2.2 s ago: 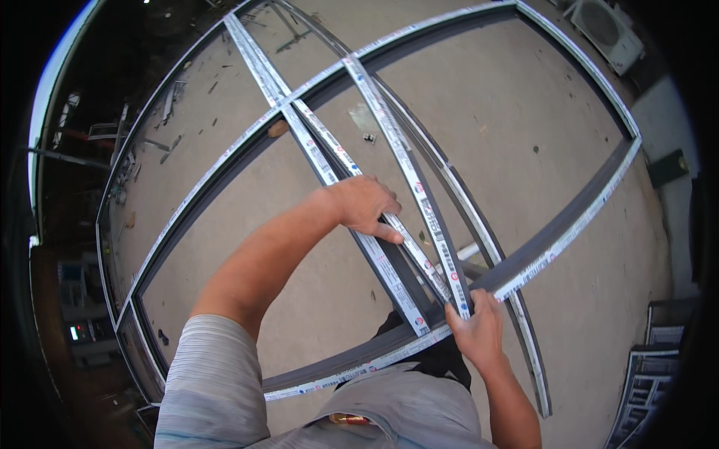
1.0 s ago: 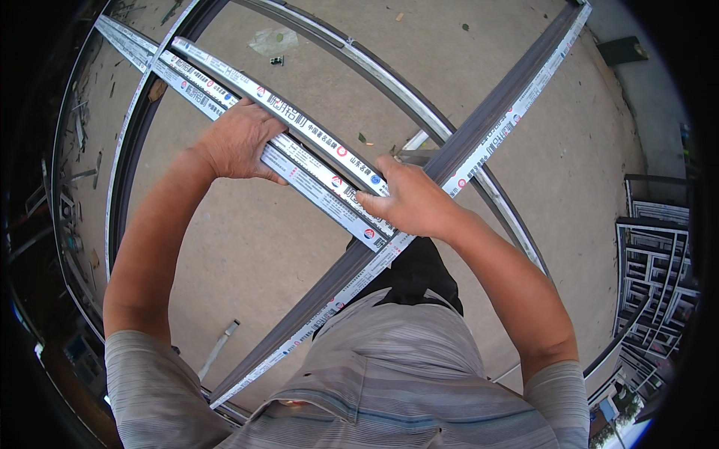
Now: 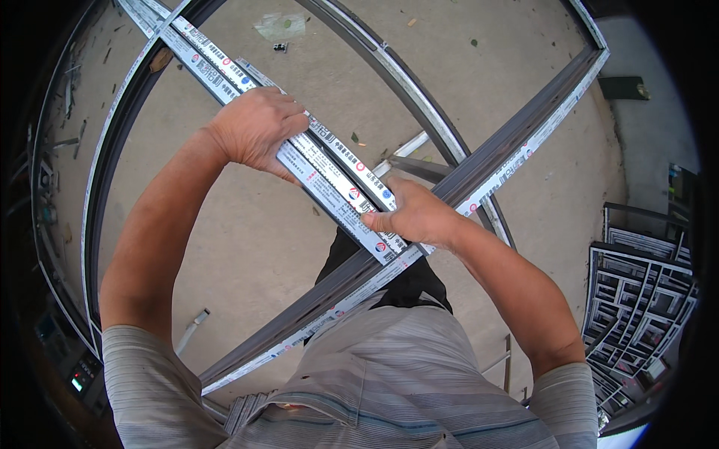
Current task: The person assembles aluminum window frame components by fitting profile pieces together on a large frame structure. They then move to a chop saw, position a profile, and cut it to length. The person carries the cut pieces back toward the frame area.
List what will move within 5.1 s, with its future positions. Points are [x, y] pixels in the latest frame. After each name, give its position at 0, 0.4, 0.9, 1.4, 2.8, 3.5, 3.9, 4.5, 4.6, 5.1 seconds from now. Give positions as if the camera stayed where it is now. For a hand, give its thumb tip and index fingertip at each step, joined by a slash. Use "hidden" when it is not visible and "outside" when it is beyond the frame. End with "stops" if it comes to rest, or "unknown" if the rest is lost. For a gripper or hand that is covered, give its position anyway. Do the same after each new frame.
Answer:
aluminum profile strip with white printed film: [320, 132] [309, 116] [308, 106] [324, 105] [329, 59] [412, 65] [429, 85] [447, 190] [473, 212] [528, 333]
aluminum profile strip with white printed film: [294, 135] [268, 115] [249, 89] [249, 81] [270, 113] [262, 114] [278, 128] stops
left hand: [297, 176]/[291, 132] [303, 178]/[292, 135] [286, 158]/[278, 108] [257, 122]/[248, 79] [359, 228]/[340, 189] [391, 210]/[367, 220] [395, 203]/[369, 209] [432, 231]/[427, 208] [460, 266]/[471, 247] [507, 352]/[523, 342]
right hand: [362, 220]/[380, 200] [370, 221]/[385, 199] [380, 222]/[404, 207] [390, 222]/[413, 211] [385, 194]/[406, 184] [451, 227]/[451, 220] [464, 249]/[474, 247] [461, 325]/[473, 318] [467, 335]/[476, 327] [503, 373]/[507, 364]

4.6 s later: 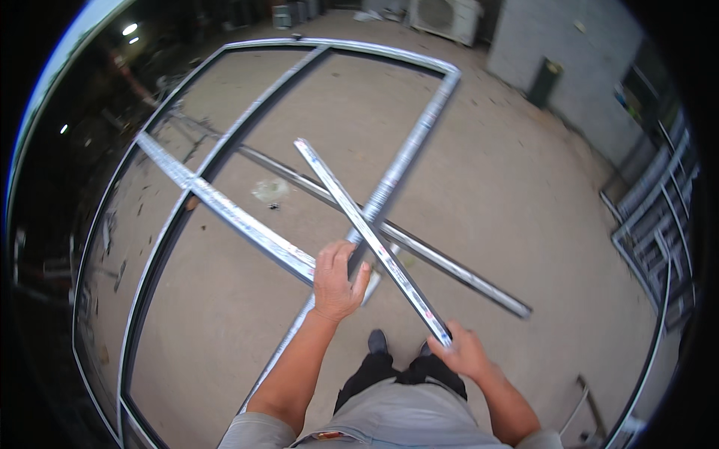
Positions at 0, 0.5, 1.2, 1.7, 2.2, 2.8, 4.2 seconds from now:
aluminum profile strip with white printed film: [372, 238] [495, 311] [592, 325] [601, 276] [596, 232] [550, 157] [440, 49]
left hand: [368, 270]/[357, 247] [502, 350]/[510, 330] [572, 330]/[569, 320] [597, 290]/[589, 283] [601, 235]/[587, 240] [560, 156]/[551, 166] [443, 46]/[443, 57]
right hand: [431, 341]/[445, 336] [523, 379]/[528, 371] [620, 346]/[617, 337] [640, 287]/[633, 281] [630, 208]/[619, 206] [576, 123]/[565, 126] [435, 16]/[429, 24]

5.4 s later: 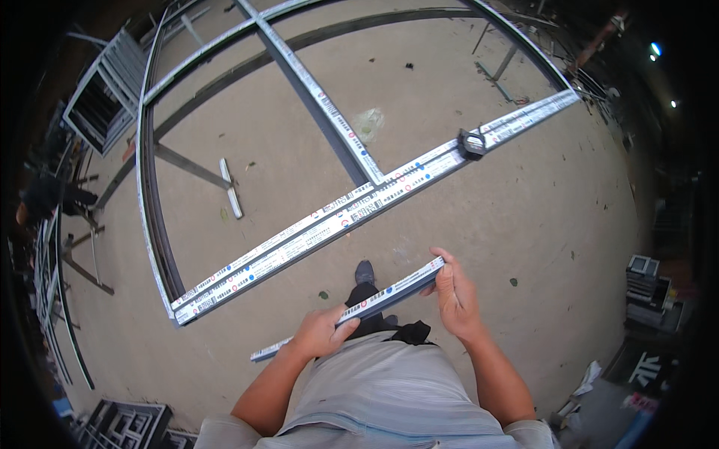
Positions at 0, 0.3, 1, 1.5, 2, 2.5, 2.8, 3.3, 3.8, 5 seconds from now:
aluminum profile strip with white printed film: [343, 318] [327, 300] [311, 327] [279, 331] [232, 325] [226, 334] [228, 333] [228, 334] [227, 336] [236, 312]
aluminum profile strip with white printed film: [281, 236] [281, 236] [281, 236] [249, 261] [249, 273] [257, 283] [244, 285] [233, 285] [231, 288] [264, 202]
left hand: [357, 322]/[348, 321] [350, 305]/[339, 306] [321, 314]/[317, 322] [283, 328]/[290, 338] [235, 321]/[238, 331] [231, 325]/[228, 331] [233, 328]/[228, 330] [231, 333]/[228, 332] [229, 333]/[228, 333] [237, 317]/[243, 327]
right hand: [443, 269]/[433, 252] [420, 227]/[410, 217] [332, 200]/[338, 195] [327, 212]/[345, 212] [307, 221]/[333, 229] [318, 225]/[338, 229] [312, 237]/[315, 235] [306, 247]/[311, 240] [305, 249]/[309, 241] [369, 253]/[375, 254]

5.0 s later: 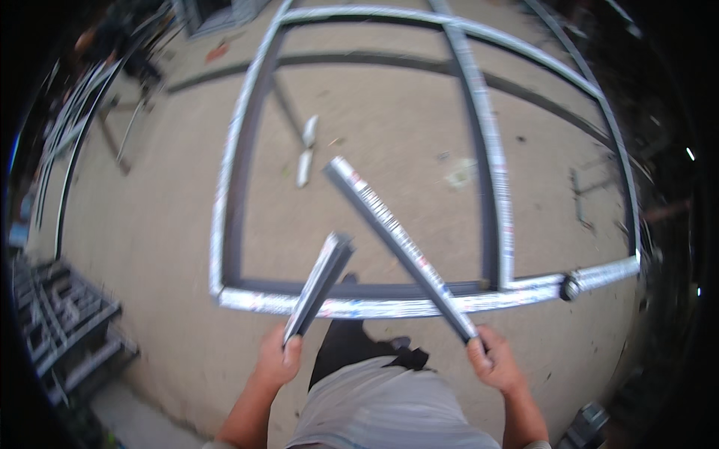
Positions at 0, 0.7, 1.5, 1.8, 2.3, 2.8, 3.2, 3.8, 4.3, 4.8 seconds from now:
aluminum profile strip with white printed film: [297, 327] [513, 361] [606, 335] [617, 335] [639, 312] [660, 307] [666, 305] [671, 285] [661, 273] [659, 275]
aluminum profile strip with white printed film: [407, 249] [554, 361] [582, 373] [600, 364] [624, 338] [640, 334] [653, 307] [669, 289] [655, 271] [651, 274]
left hand: [301, 336]/[294, 341] [517, 372]/[500, 362] [608, 339]/[598, 336] [618, 340]/[610, 336] [639, 317]/[636, 312] [660, 311]/[656, 310] [667, 307]/[664, 307] [672, 288]/[670, 287] [661, 274]/[661, 271] [658, 277]/[658, 276]
right hand: [468, 342]/[468, 341] [532, 421]/[525, 419] [578, 408]/[572, 409] [594, 397]/[590, 398] [620, 371]/[618, 371] [638, 354]/[636, 356] [651, 333]/[651, 333] [661, 316]/[661, 317] unknown

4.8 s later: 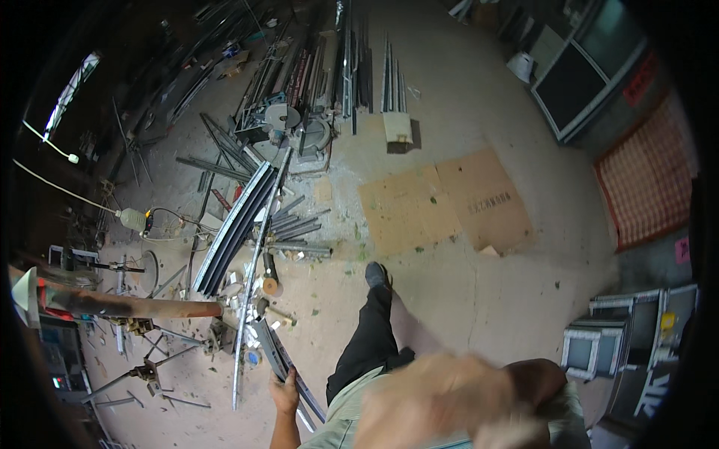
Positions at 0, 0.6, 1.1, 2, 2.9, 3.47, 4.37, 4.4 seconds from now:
aluminum profile strip with white printed film: [285, 375] [271, 167] [313, 114] [288, 108] [323, 115] [321, 132] stops
aluminum profile strip with white printed film: [295, 377] [275, 145] [321, 103] [331, 58] [330, 96] [333, 117] stops
left hand: [290, 371]/[288, 371] [282, 167]/[277, 164] [318, 113]/[311, 110] [292, 100]/[287, 113] [319, 113]/[329, 117] [318, 128]/[327, 132] stops
right hand: outside/[362, 433] [358, 160]/[356, 158] [315, 130]/[308, 130] [336, 62]/[339, 62] [339, 95]/[336, 96] [340, 119]/[337, 119] [338, 125]/[335, 124] [339, 125]/[335, 124]

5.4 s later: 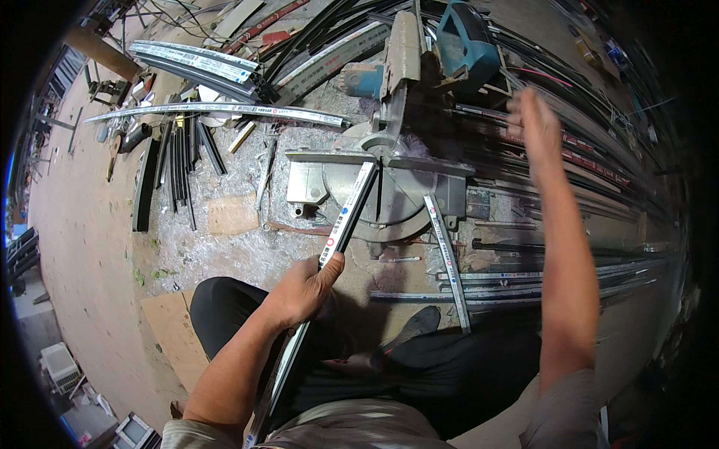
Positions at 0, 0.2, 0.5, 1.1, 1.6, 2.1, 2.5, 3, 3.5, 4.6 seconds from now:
aluminum profile strip with white printed film: [321, 269] [326, 267] [329, 269] [356, 275] [357, 269] stops
left hand: [344, 255]/[327, 288] [348, 252]/[329, 290] [348, 252]/[336, 296] [371, 263]/[357, 299] [373, 261]/[357, 294] stops
right hand: [527, 91]/[511, 99] [496, 22]/[485, 43] [459, 9]/[458, 28] [458, 11]/[458, 24] [463, 15]/[464, 24] [472, 21]/[470, 24] [472, 21]/[471, 24] [473, 23]/[473, 24] [473, 24]/[472, 25] [473, 29]/[473, 30]

